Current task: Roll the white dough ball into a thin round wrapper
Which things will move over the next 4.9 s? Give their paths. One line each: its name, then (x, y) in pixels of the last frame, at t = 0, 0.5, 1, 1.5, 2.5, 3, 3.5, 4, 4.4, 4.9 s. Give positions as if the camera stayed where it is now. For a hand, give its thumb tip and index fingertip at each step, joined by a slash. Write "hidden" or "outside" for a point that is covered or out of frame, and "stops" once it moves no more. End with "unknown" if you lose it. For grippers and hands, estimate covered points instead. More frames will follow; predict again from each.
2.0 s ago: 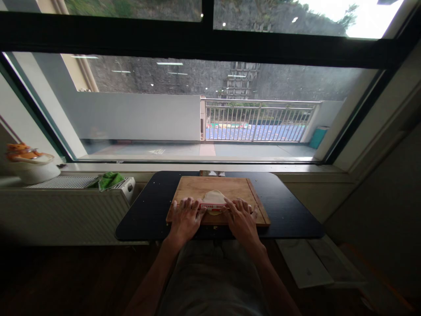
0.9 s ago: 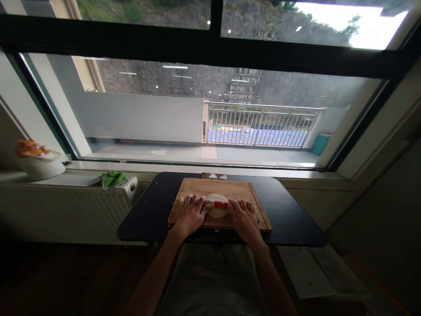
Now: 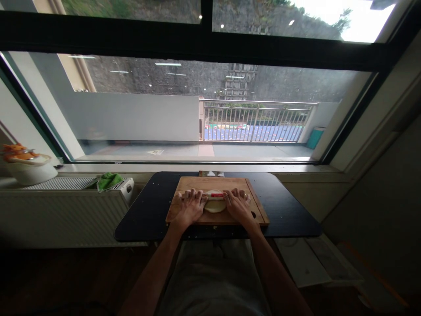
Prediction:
wooden rolling pin with red label: (214, 195) (214, 196) (214, 210) (214, 194) (214, 204) (215, 205) (216, 189) (216, 197) (215, 208) (215, 193)
left hand: (204, 198)/(202, 194) (202, 199)/(201, 193) (201, 211)/(200, 206) (204, 198)/(200, 194) (202, 203)/(199, 201) (203, 203)/(200, 199) (206, 189)/(206, 185) (202, 199)/(204, 194) (200, 208)/(202, 202) (205, 194)/(204, 190)
right hand: (225, 194)/(223, 192) (226, 194)/(223, 194) (229, 209)/(225, 204) (225, 193)/(222, 192) (229, 205)/(224, 199) (228, 203)/(224, 197) (226, 187)/(223, 185) (228, 198)/(225, 192) (230, 207)/(227, 200) (228, 192)/(226, 191)

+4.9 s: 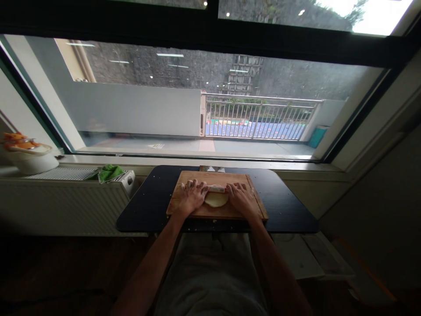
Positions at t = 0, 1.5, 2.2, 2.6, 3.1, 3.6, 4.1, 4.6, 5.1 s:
wooden rolling pin with red label: (216, 188) (216, 185) (216, 196) (216, 187) (215, 188) (216, 199) (215, 197) (214, 187) (214, 203)
left hand: (205, 189)/(204, 185) (208, 184)/(207, 175) (208, 198)/(201, 190) (209, 182)/(208, 172) (208, 182)/(206, 182) (206, 199)/(206, 191) (208, 198)/(205, 192) (208, 187)/(205, 185) (204, 204)/(202, 198)
right hand: (228, 188)/(226, 186) (226, 184)/(224, 178) (227, 193)/(227, 188) (226, 185)/(221, 179) (225, 185)/(223, 185) (226, 201)/(227, 191) (222, 198)/(225, 191) (222, 187)/(223, 187) (229, 204)/(226, 200)

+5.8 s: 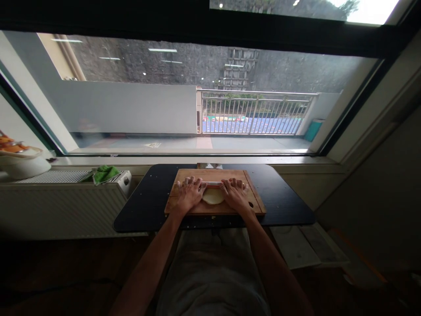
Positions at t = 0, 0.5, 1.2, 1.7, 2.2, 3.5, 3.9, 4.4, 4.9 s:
wooden rolling pin with red label: (212, 184) (212, 194) (213, 188) (213, 184) (212, 202) (213, 179) (213, 182) (212, 187) (211, 187)
left hand: (204, 184)/(201, 182) (203, 196)/(200, 191) (206, 190)/(204, 186) (207, 185)/(203, 182) (203, 205)/(202, 196) (205, 180)/(202, 175) (203, 186)/(202, 180) (202, 185)/(201, 179) (203, 179)/(203, 170)
right hand: (223, 185)/(222, 183) (225, 197)/(223, 192) (222, 191)/(222, 188) (222, 186)/(222, 183) (223, 205)/(222, 196) (223, 182)/(220, 176) (224, 185)/(223, 181) (224, 181)/(220, 177) (220, 181)/(220, 172)

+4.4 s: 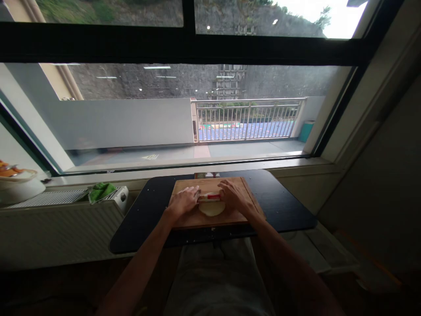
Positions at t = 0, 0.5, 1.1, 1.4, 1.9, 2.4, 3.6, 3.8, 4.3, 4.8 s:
wooden rolling pin with red label: (210, 197) (209, 196) (210, 199) (209, 194) (211, 206) (211, 196) (210, 197) (211, 200) (210, 207) (211, 197)
left hand: (200, 196)/(199, 189) (201, 189)/(200, 180) (201, 195)/(200, 186) (202, 192)/(202, 180) (202, 204)/(204, 195) (204, 189)/(204, 183) (204, 199)/(204, 196) (205, 202)/(204, 197) (200, 210)/(198, 204) (201, 199)/(199, 197)
right hand: (222, 190)/(218, 186) (218, 190)/(217, 180) (220, 193)/(218, 187) (220, 186)/(216, 180) (222, 198)/(223, 192) (221, 189)/(218, 180) (213, 199)/(216, 197) (214, 201)/(216, 197) (220, 209)/(221, 202) (220, 198)/(220, 195)

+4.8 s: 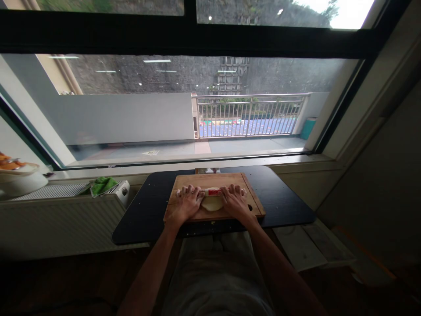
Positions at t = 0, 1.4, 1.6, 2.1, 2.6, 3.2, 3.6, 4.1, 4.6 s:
wooden rolling pin with red label: (211, 192) (210, 208) (210, 208) (211, 203) (211, 190) (211, 190) (212, 197) (212, 191) (212, 190)
left hand: (201, 194)/(200, 192) (201, 213)/(197, 204) (201, 213)/(197, 205) (202, 206)/(198, 199) (203, 192)/(200, 187) (203, 190)/(202, 184) (202, 199)/(201, 193) (202, 192)/(202, 188) (203, 193)/(202, 188)
right hand: (221, 193)/(220, 191) (224, 212)/(222, 202) (224, 212)/(222, 203) (221, 204)/(220, 196) (222, 195)/(216, 188) (220, 190)/(220, 188) (222, 199)/(223, 196) (220, 192)/(219, 189) (220, 189)/(220, 188)

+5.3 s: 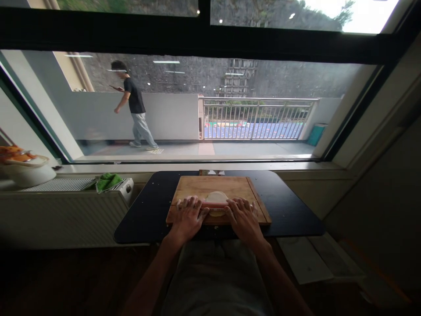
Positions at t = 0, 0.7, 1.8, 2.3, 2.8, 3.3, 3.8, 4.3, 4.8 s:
wooden rolling pin with red label: (215, 205) (215, 198) (215, 193) (216, 211) (216, 200) (216, 198) (217, 208) (216, 191) (217, 195)
left hand: (205, 207)/(204, 200) (206, 200)/(205, 194) (207, 196)/(206, 190) (204, 213)/(204, 205) (207, 197)/(206, 192) (207, 198)/(206, 192) (205, 207)/(205, 201) (208, 191)/(207, 188) (205, 198)/(204, 193)
right hand: (227, 206)/(225, 201) (226, 200)/(225, 193) (227, 194)/(224, 193) (228, 213)/(225, 205) (226, 200)/(224, 193) (227, 200)/(225, 196) (230, 212)/(226, 202) (227, 190)/(224, 187) (229, 203)/(226, 196)

